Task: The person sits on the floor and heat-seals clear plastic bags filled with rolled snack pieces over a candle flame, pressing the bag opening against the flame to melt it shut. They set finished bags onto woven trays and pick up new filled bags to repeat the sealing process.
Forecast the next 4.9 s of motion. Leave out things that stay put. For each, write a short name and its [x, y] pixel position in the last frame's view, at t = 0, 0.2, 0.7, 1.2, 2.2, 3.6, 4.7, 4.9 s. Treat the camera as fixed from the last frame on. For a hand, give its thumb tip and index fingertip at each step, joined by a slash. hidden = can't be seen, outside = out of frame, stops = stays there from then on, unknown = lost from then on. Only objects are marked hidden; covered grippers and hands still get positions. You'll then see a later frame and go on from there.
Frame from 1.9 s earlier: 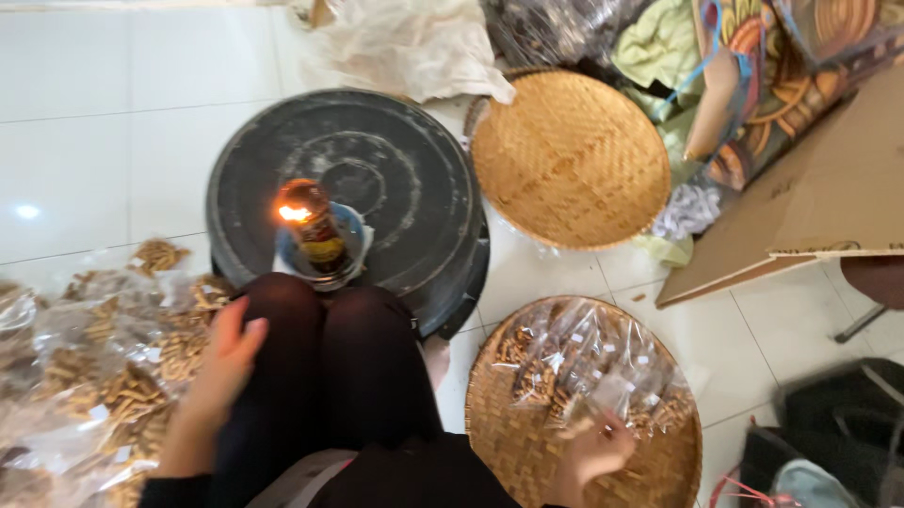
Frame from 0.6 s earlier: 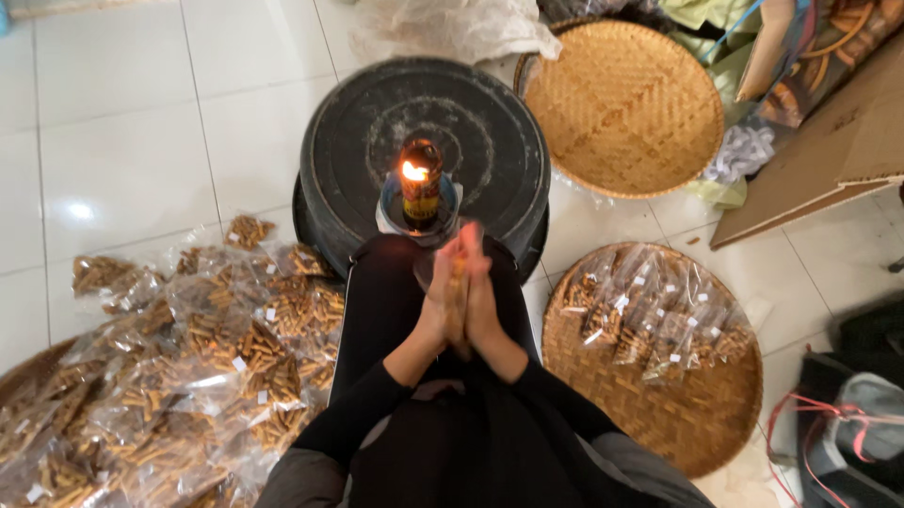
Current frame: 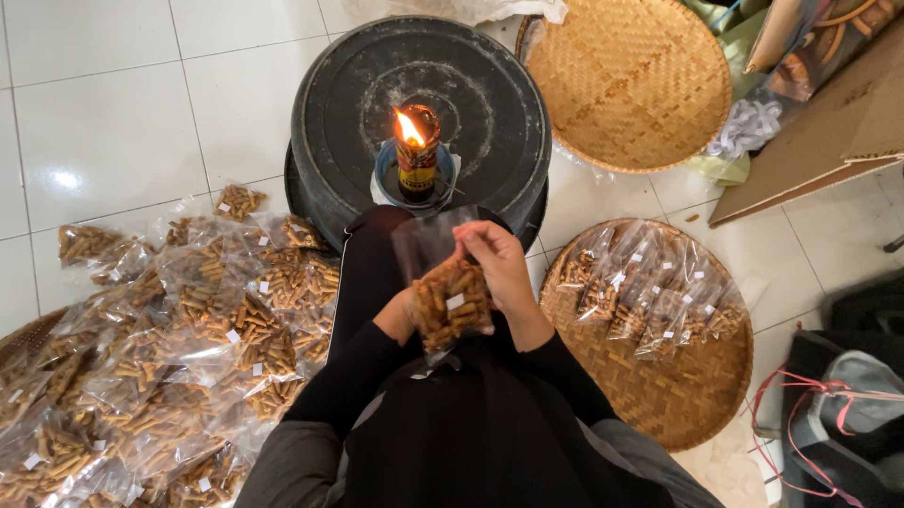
clear plastic bag of rolled snacks: [449, 294] [458, 289] [448, 282] [445, 268] [431, 274] stops
left hand: [449, 248]/[487, 265] [426, 249]/[464, 251] [414, 247]/[420, 244] [418, 252]/[421, 236] [411, 234]/[411, 217] [424, 214]/[423, 214] [391, 220]/[387, 218] [380, 213]/[376, 212]
right hand: [470, 233]/[462, 233] [491, 243]/[484, 248] [484, 241]/[480, 243] [488, 240]/[479, 223] [460, 223]/[462, 223] [433, 212]/[434, 217] stops

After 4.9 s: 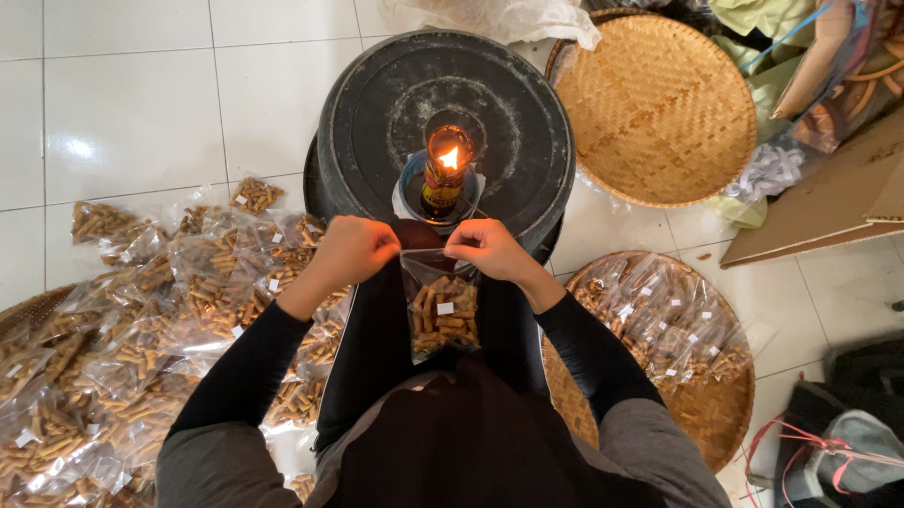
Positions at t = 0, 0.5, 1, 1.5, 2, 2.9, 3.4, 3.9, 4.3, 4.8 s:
clear plastic bag of rolled snacks: [442, 306] [440, 310] [435, 311] [435, 296] [431, 267] [441, 228] [439, 225] [438, 224] [440, 222] [444, 212]
left hand: [398, 245]/[394, 243] [431, 253]/[428, 254] [421, 256]/[421, 260] [435, 245]/[431, 243] [418, 214]/[416, 219] [408, 178]/[406, 183] [407, 171]/[407, 182] [408, 169]/[408, 182] [409, 167]/[409, 180] [411, 162]/[414, 165]
right hand: [449, 250]/[451, 253] [444, 253]/[446, 253] [471, 249]/[475, 249] [443, 246]/[442, 234] [459, 207]/[448, 206] [455, 165]/[453, 172] [458, 162]/[455, 170] [458, 161]/[456, 170] [460, 161]/[457, 166] [468, 152]/[464, 156]

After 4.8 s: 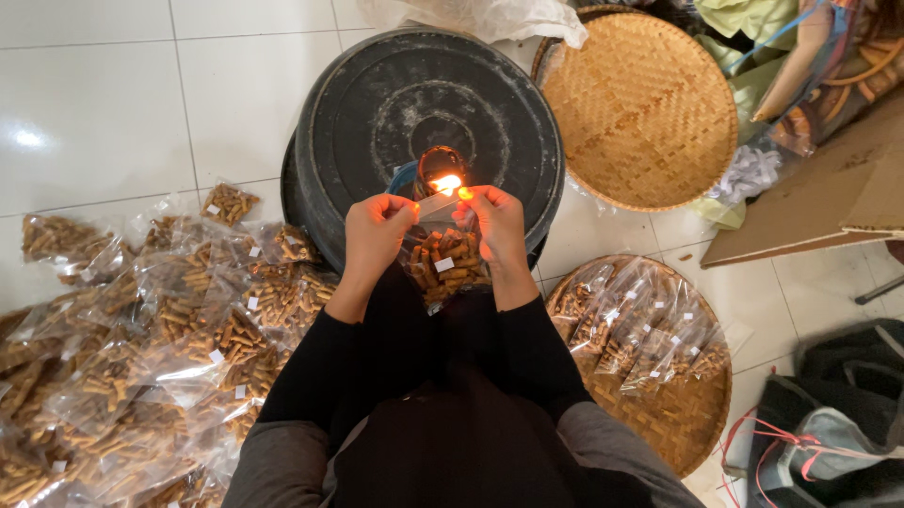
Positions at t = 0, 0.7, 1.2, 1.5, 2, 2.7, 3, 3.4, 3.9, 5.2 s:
clear plastic bag of rolled snacks: [444, 257] [446, 256] [449, 253] [448, 254] [451, 254] [458, 252] [461, 252] [471, 251] [476, 250] [493, 254]
left hand: [410, 210]/[413, 211] [412, 209]/[411, 203] [411, 207]/[394, 190] [408, 209]/[391, 189] [404, 209]/[388, 187] [412, 209]/[390, 188] [415, 208]/[391, 190] [424, 207]/[398, 188] [431, 204]/[402, 192] [444, 210]/[415, 203]
right hand: [468, 191]/[463, 194] [474, 192]/[469, 196] [477, 191]/[473, 195] [479, 190]/[475, 195] [485, 191]/[481, 196] [496, 191]/[493, 194] [502, 192]/[499, 195] [513, 190]/[510, 193] [519, 189]/[518, 193] [534, 190]/[531, 194]

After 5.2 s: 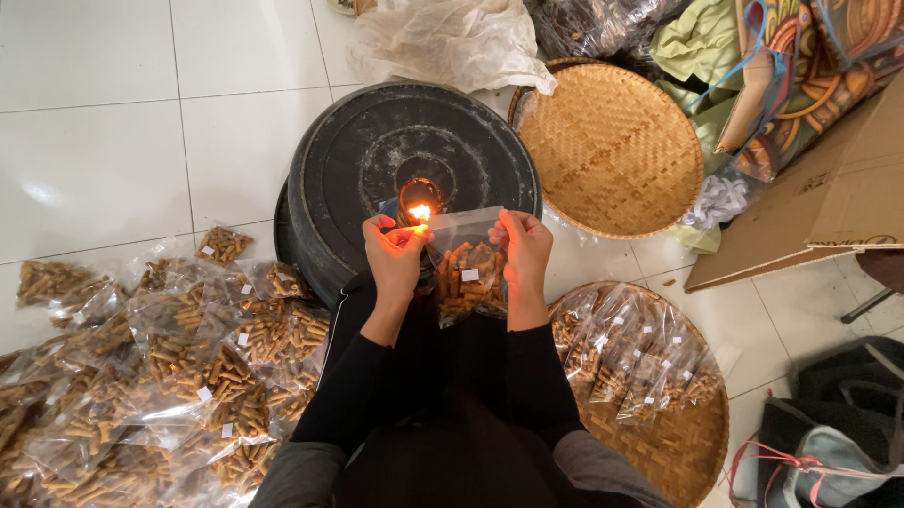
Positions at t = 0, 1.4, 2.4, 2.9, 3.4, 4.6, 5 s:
clear plastic bag of rolled snacks: [470, 270] [442, 271] [422, 282] [420, 276] [432, 268] [464, 256] [468, 274]
left hand: [422, 228]/[395, 223] [387, 244]/[362, 238] [361, 265]/[336, 261] [360, 255]/[334, 250] [378, 238]/[353, 231] [418, 220]/[390, 208] [431, 258]/[398, 247]
right hand: [506, 210]/[504, 214] [470, 211]/[467, 217] [440, 221]/[436, 222] [440, 213]/[436, 216] [459, 207]/[458, 212] [502, 202]/[501, 207] [522, 242]/[518, 246]

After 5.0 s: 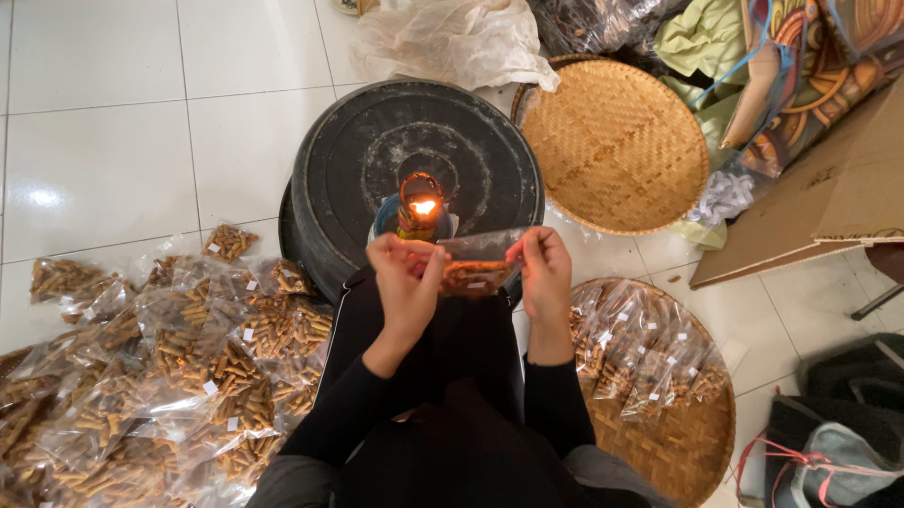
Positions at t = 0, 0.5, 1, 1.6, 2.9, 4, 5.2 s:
clear plastic bag of rolled snacks: [475, 268] [443, 349] [407, 360] [422, 358] [436, 378] hidden hidden
clear plastic bag of rolled snacks: [644, 388] [644, 388] [644, 388] [644, 388] [644, 388] [644, 388] [675, 381]
left hand: [438, 253]/[404, 241] [407, 327]/[376, 323] [394, 338]/[367, 345] [393, 357]/[361, 368] [422, 330]/[426, 329] [177, 396]/[159, 366] [290, 355]/[281, 344]
right hand: [529, 235]/[525, 239] [495, 303]/[490, 305] [402, 366]/[399, 313] [473, 342]/[466, 296] [443, 322]/[434, 322] [623, 357]/[595, 345] [681, 370]/[682, 374]

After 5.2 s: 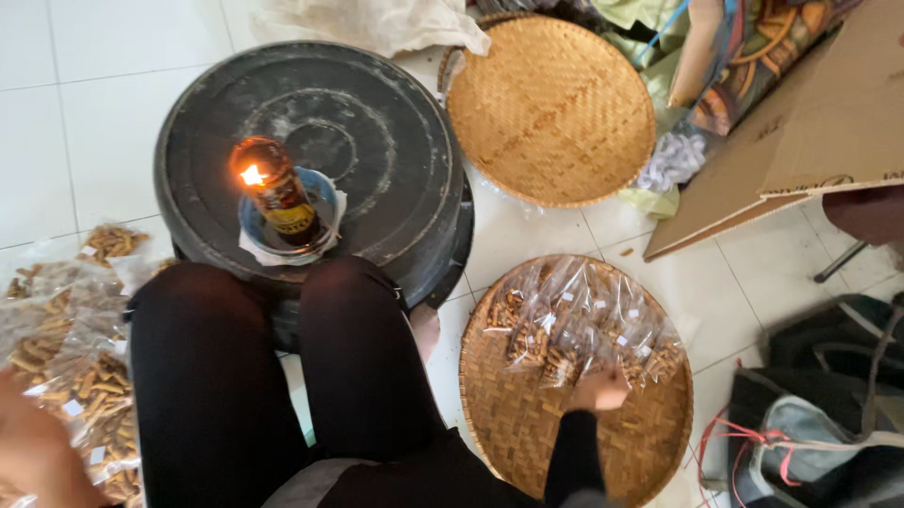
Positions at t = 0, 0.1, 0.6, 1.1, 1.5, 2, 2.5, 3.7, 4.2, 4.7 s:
clear plastic bag of rolled snacks: [599, 367] [597, 370] [300, 443] [170, 476] [190, 453] [179, 479] [134, 496] outside outside [115, 479]
left hand: [19, 371]/[7, 357] [54, 354]/[45, 346] [302, 355]/[365, 335] [193, 408]/[225, 347] [221, 405]/[246, 351] [229, 407]/[271, 403] [170, 404]/[191, 394] [90, 441]/[84, 408] [103, 401]/[93, 392] [182, 373]/[189, 363]
right hand: [603, 354]/[606, 358] [604, 367]/[605, 366] [380, 424]/[381, 410] [249, 401]/[235, 341] [270, 391]/[275, 342] [265, 396]/[266, 395] [244, 381]/[245, 372] [216, 410]/[208, 381] [207, 371]/[208, 367] [227, 357]/[233, 351]

